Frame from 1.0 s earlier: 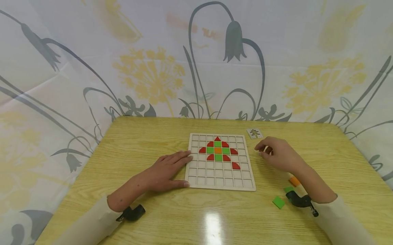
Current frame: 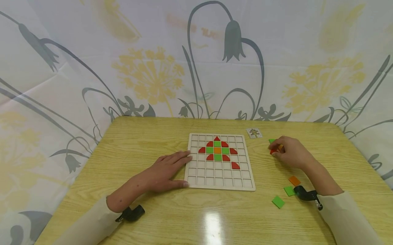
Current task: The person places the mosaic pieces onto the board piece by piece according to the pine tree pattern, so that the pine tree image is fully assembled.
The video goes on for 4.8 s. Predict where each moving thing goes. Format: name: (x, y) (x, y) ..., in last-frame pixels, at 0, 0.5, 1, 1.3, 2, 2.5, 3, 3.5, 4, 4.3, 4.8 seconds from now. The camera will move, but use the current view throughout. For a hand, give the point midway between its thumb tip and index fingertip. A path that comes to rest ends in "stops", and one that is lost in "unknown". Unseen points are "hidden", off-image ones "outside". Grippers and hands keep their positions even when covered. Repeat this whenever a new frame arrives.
red quarter-circle mosaic piece: (273, 151) (270, 152) (265, 150) (256, 150) (239, 153) (225, 156) (210, 158) (201, 164) stops
right hand: (271, 151) (271, 154) (263, 152) (255, 152) (240, 154) (227, 155) (213, 159) (203, 163) (203, 164) (203, 164) (207, 162)

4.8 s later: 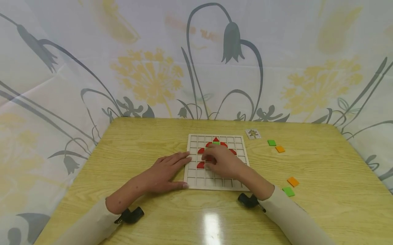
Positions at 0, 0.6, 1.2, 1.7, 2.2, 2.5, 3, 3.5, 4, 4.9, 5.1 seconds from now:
green square mosaic piece: (271, 143) (271, 143) (271, 143) (272, 144) (270, 147) (270, 148) (270, 149) (262, 148) (244, 152) (218, 160) (213, 162)
right hand: (206, 163) (240, 153) (266, 140) (270, 144) (271, 146) (271, 148) (270, 149) (262, 148) (245, 152) (219, 160) (216, 161)

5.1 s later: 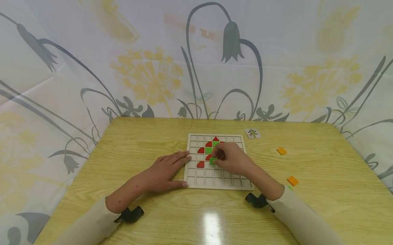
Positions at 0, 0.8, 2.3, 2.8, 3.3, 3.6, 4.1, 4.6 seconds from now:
right hand: (215, 160) (211, 162) (248, 165) (267, 173) (280, 180) (284, 188) stops

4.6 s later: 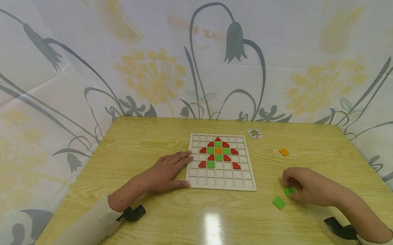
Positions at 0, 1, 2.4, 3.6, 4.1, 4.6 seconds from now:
green square mosaic piece: (289, 192) (272, 178) (235, 166) (228, 165) stops
right hand: (287, 190) (271, 175) (235, 164) (229, 163) (230, 163) (244, 157)

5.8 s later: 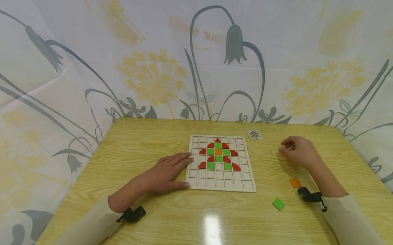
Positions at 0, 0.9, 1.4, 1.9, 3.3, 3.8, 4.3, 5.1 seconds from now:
orange square mosaic piece: (282, 152) (285, 153) (279, 151) (268, 149) (230, 161) (221, 164) stops
right hand: (281, 147) (284, 153) (280, 150) (268, 149) (232, 159) (224, 162) stops

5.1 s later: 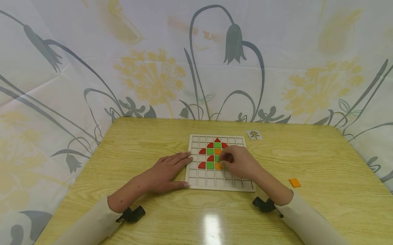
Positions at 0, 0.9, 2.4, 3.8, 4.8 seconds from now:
green square mosaic piece: (278, 203) (278, 203) (277, 198) (254, 187) (227, 174)
right hand: (222, 162) (249, 176) (274, 198) (249, 188) (224, 174)

